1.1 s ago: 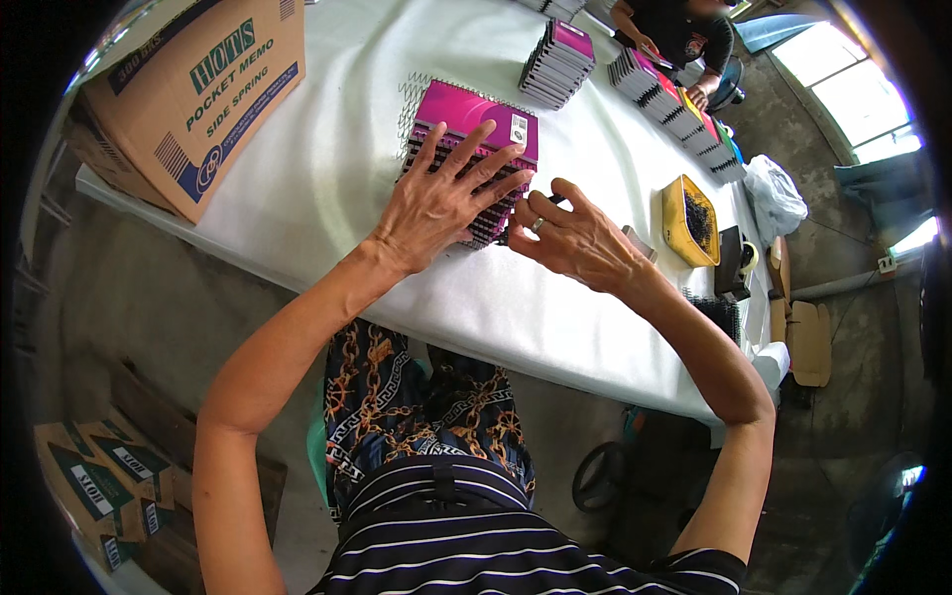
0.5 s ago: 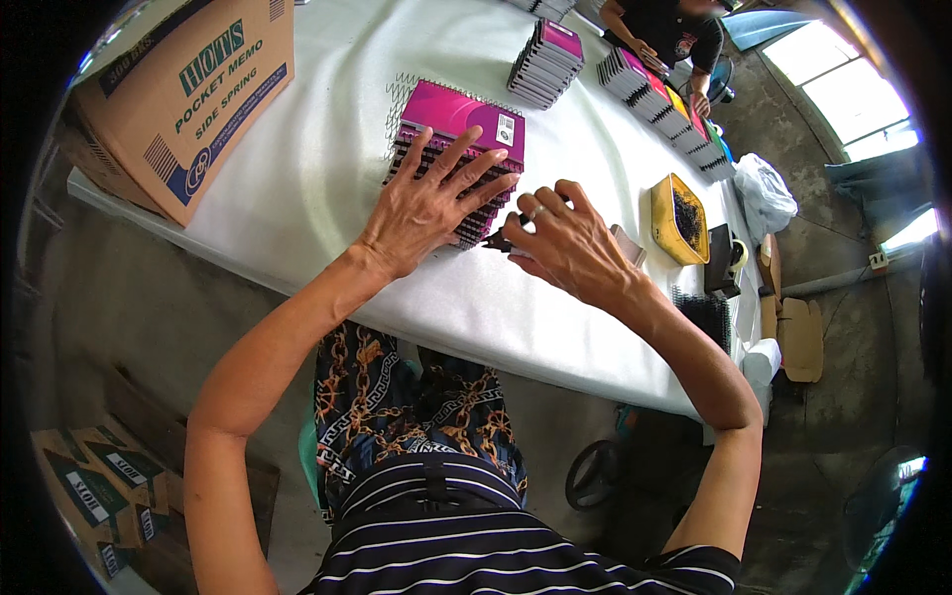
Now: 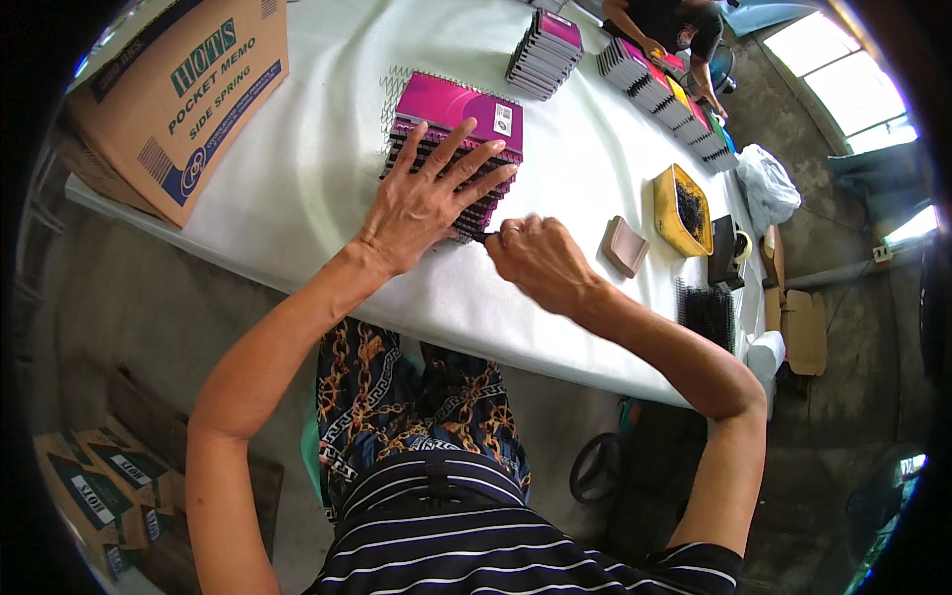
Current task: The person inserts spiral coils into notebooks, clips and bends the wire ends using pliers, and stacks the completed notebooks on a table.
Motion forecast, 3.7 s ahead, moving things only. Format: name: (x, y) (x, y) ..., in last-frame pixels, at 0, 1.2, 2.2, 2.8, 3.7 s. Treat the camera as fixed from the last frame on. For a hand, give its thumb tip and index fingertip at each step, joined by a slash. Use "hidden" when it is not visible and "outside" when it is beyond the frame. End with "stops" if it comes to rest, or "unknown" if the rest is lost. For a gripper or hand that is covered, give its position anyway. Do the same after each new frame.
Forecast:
stack of magenta spiral notebooks: (454, 144) (454, 144) (454, 144) (446, 151) (446, 192)
blue-handled pliers: (506, 239) (509, 228) (547, 263) (567, 294) (567, 294)
right hand: (515, 256)/(511, 251) (513, 249)/(502, 243) (538, 280)/(553, 261) (464, 113)/(425, 144) (463, 265)/(477, 204)

